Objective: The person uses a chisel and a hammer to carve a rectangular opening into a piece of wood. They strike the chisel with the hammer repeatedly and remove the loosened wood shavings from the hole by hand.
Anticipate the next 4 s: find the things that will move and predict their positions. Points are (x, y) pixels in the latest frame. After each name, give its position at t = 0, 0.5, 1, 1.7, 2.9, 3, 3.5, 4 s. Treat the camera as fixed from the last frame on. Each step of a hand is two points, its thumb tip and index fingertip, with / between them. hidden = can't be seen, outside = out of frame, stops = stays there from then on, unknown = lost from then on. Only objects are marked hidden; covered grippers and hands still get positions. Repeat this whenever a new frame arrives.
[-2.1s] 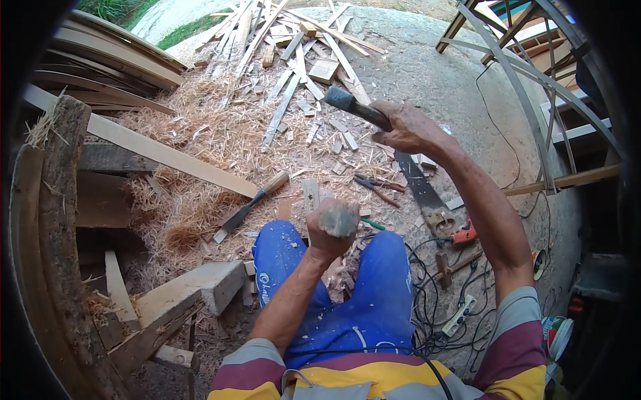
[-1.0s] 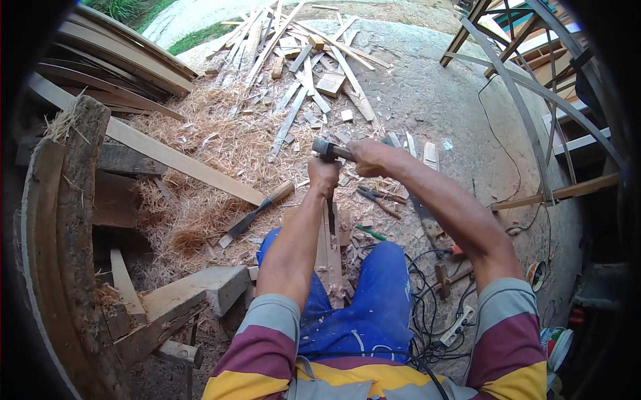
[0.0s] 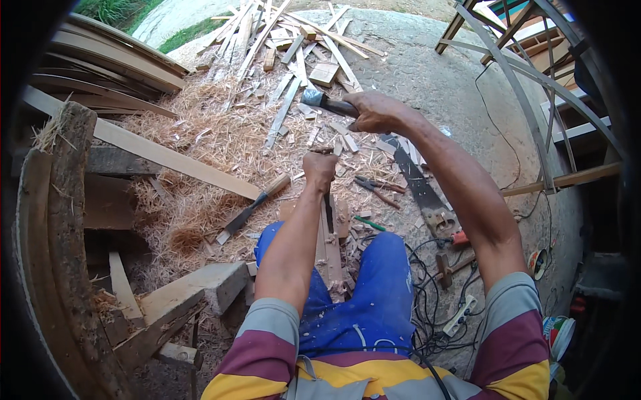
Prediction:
hatchet-style hammer with wooden handle: (340, 107) (399, 183) (403, 235) (386, 187) (372, 262) (388, 272) (387, 259) (427, 274)
metal chisel with mushroomed head: (325, 188) (330, 204) (352, 244) (292, 222) (323, 249) (327, 258) (345, 299) (289, 131)
left hand: (333, 157)/(332, 161) (344, 177)/(338, 181) (383, 239)/(369, 225) (317, 199)/(307, 204) (357, 235)/(356, 222) (358, 235)/(356, 224) (364, 305)/(359, 304) (326, 118)/(316, 127)
right hand: (356, 133)/(352, 124) (386, 194)/(392, 172) (392, 248)/(400, 226) (384, 205)/(389, 194) (388, 280)/(387, 251) (387, 289)/(396, 259) (374, 271)/(387, 249) (404, 281)/(417, 266)

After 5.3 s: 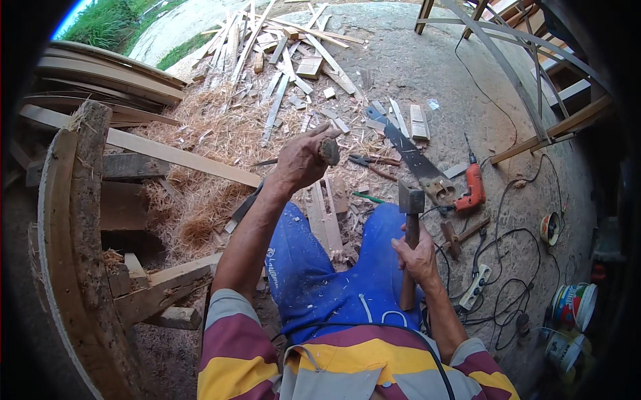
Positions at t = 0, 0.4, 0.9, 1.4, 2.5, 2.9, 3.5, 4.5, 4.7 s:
hatchet-style hammer with wooden handle: (412, 230) (403, 236) (403, 237) (392, 217) (383, 169) (404, 180) (373, 119) (339, 134) (374, 164)
metal chisel with mushroomed head: (309, 156) (303, 150) (302, 156) (327, 165) (319, 159) (318, 149) (317, 155) (322, 174) (317, 156)
left hand: (329, 154)/(338, 140) (323, 128)/(316, 142) (323, 131)/(319, 137) (343, 145)/(337, 153) (329, 135)/(327, 141) (334, 121)/(329, 129) (332, 129)/(328, 131) (334, 137)/(331, 133) (329, 132)/(326, 132)
right hand: (395, 241)/(403, 229) (387, 246)/(395, 233) (388, 246)/(395, 235) (378, 227)/(386, 207) (374, 188)/(376, 157) (386, 195)/(394, 166) (360, 143)/(366, 113) (362, 142)/(358, 127) (366, 183)/(368, 153)

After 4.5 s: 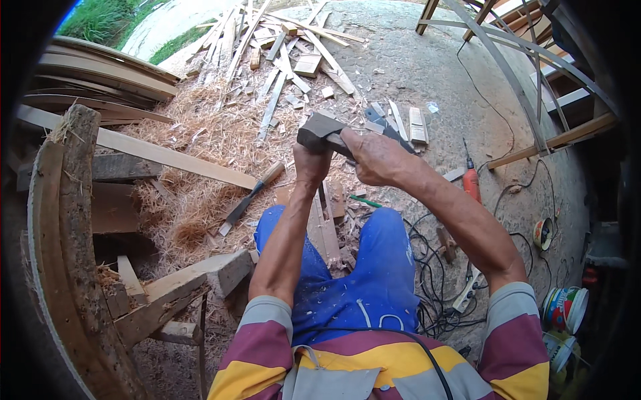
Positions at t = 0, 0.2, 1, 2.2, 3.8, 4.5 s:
hatchet-style hammer with wooden handle: (340, 144) (376, 177) (396, 220) (356, 160) (381, 202) (356, 178)
metal chisel with mushroomed head: (319, 182) (314, 162) (326, 210) (322, 188) (315, 168) (330, 192)
left hand: (333, 144)/(330, 140) (327, 138)/(325, 138) (345, 177)/(332, 186) (339, 166)/(335, 167) (334, 151)/(330, 151) (339, 176)/(334, 175)
right hand: (365, 153)/(361, 137) (368, 196)/(370, 165) (378, 232)/(385, 206) (370, 177)/(367, 159) (374, 216)/(380, 184) (366, 199)/(363, 178)

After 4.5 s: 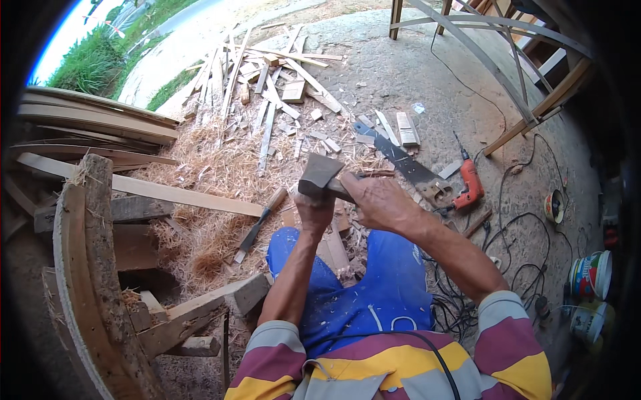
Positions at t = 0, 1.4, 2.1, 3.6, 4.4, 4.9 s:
hatchet-style hammer with wooden handle: (340, 188) (334, 202) (385, 240) (390, 243) (382, 251) (351, 196)
metal chisel with mushroomed head: (322, 206) hidden (314, 202) (294, 183) (283, 167) (276, 203)
left hand: (327, 189)/(323, 190) (328, 187)/(325, 185) (327, 177)/(320, 184) (309, 156)/(305, 168) (300, 148)/(290, 146) (291, 183)/(283, 188)
right hand: (354, 205)/(346, 186) (357, 211)/(352, 194) (371, 251)/(377, 226) (377, 257)/(383, 236) (391, 260)/(383, 245) (355, 217)/(349, 200)

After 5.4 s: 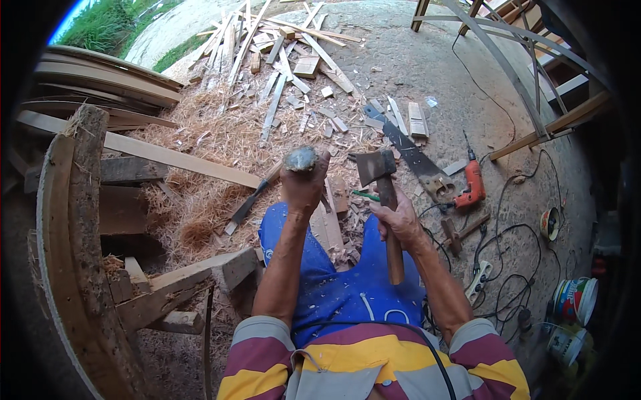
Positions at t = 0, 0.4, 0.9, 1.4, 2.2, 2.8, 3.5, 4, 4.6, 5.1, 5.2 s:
hatchet-style hammer with wooden handle: (387, 198) (392, 206) (353, 207) (372, 192) (391, 235) (394, 234) (392, 232) (392, 230) (393, 229) (388, 192) (400, 150)
metal chisel with mushroomed head: (306, 174) (332, 192) (318, 207) (323, 195) (283, 154) (266, 209) (245, 224) stops
wide chisel with wooden handle: (255, 195) (255, 195) (255, 195) (255, 195) (255, 195) (255, 195) (251, 154) (288, 173) (286, 170) (304, 169) (300, 172)
left hand: (324, 155)/(318, 165) (345, 178)/(338, 180) (341, 188)/(339, 178) (348, 180)/(342, 177) (285, 154)/(282, 144) (265, 181)/(262, 179) (277, 137)/(267, 137) (325, 154)/(313, 146) (322, 140)/(314, 147) (334, 149)/(326, 153) (334, 150)/(326, 153)
right hand: (372, 205)/(375, 191) (375, 220)/(382, 193) (370, 226)/(363, 196) (389, 217)/(385, 196) (389, 247)/(396, 232) (390, 246)/(398, 232) (388, 243)/(397, 228) (388, 242)/(398, 226) (388, 242)/(398, 225) (375, 211)/(384, 186) (370, 178)/(385, 137)

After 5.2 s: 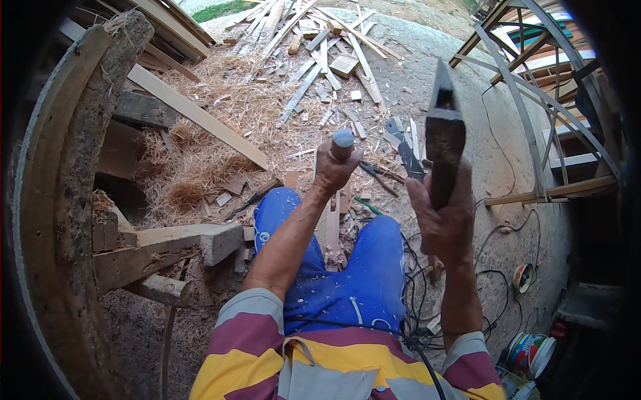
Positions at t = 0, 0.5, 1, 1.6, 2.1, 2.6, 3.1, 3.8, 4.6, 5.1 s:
hatchet-style hammer with wooden handle: (443, 172) (389, 176) (399, 189) (397, 175) (396, 198) (388, 202) (391, 195) (398, 211) (384, 176) (383, 182)
wide chisel with wooden handle: (340, 162) (327, 161) (345, 173) (347, 176) (339, 168) (340, 184) (342, 182) (344, 178) (350, 192) hidden
left hand: (364, 152)/(355, 153) (353, 151)/(347, 151) (362, 164)/(354, 163) (365, 169)/(361, 158) (355, 150)/(344, 157) (354, 174)/(348, 166) (366, 181)/(366, 167) (353, 160)/(345, 162) (356, 182)/(353, 176) (361, 179)/(357, 172)
right hand: (408, 189)/(433, 156) (389, 194)/(392, 159) (393, 203)/(401, 170) (394, 195)/(397, 157) (386, 212)/(394, 183) (383, 218)/(388, 188) (393, 210)/(400, 178) (387, 227)/(395, 199) (390, 205)/(392, 171) (391, 208)/(394, 176)

